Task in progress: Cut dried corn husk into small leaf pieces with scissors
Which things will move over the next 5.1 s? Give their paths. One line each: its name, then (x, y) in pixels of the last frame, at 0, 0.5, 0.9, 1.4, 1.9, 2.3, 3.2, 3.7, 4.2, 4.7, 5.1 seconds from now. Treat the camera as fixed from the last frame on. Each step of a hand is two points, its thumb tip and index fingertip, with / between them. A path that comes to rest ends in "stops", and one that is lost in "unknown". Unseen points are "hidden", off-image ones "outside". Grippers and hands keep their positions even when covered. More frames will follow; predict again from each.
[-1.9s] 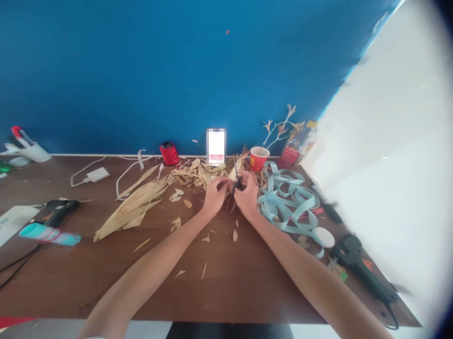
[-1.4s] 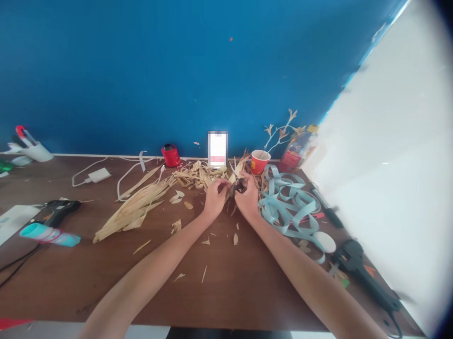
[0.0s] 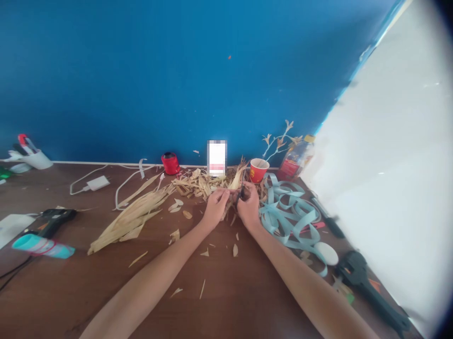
left hand: (228, 191)/(234, 193) (231, 193)/(237, 192) (227, 192)/(230, 193) (227, 192)/(228, 194) (228, 198)/(231, 202) (225, 197)/(226, 204) (229, 197)/(230, 205) (228, 198)/(230, 206) (227, 197)/(227, 206) (228, 194)/(233, 200) (228, 193)/(230, 201)

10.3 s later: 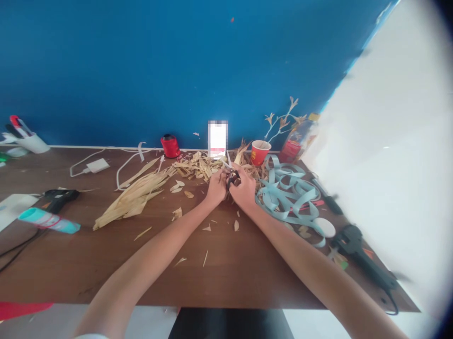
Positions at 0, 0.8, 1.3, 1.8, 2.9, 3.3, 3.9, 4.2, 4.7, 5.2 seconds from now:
black-handled scissors: (233, 176) (233, 175) (234, 175) (233, 174) (232, 176) (234, 173) (241, 172) stops
right hand: (232, 181)/(230, 164) (233, 180)/(230, 165) (234, 181)/(230, 166) (233, 180)/(230, 165) (233, 183)/(229, 165) (234, 181)/(234, 161) (239, 178)/(241, 162) stops

